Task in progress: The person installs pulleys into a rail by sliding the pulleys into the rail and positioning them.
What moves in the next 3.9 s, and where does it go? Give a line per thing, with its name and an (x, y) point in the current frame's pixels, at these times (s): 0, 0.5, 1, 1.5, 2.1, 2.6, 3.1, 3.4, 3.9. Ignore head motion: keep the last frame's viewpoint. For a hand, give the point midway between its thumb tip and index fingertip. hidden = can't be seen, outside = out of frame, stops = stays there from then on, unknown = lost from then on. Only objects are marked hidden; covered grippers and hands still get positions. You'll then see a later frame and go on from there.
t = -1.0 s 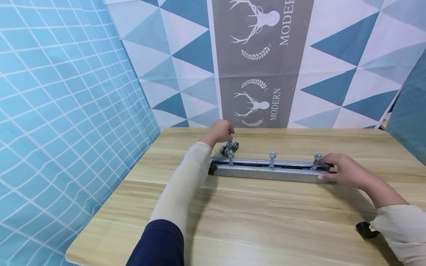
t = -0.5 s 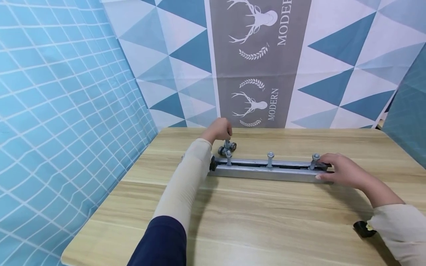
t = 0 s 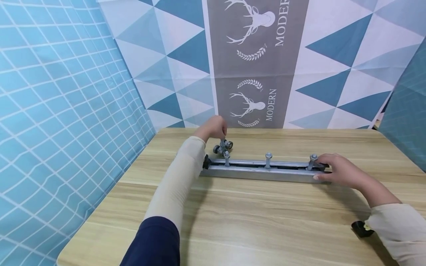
metal four-wheel pulley with bolt: (223, 146) (214, 145) (200, 145) (183, 149) (168, 153) (165, 159) (167, 164) (169, 165) (170, 164)
left hand: (218, 136) (209, 133) (193, 134) (175, 136) (160, 141) (156, 147) (159, 151) (163, 152) (164, 152)

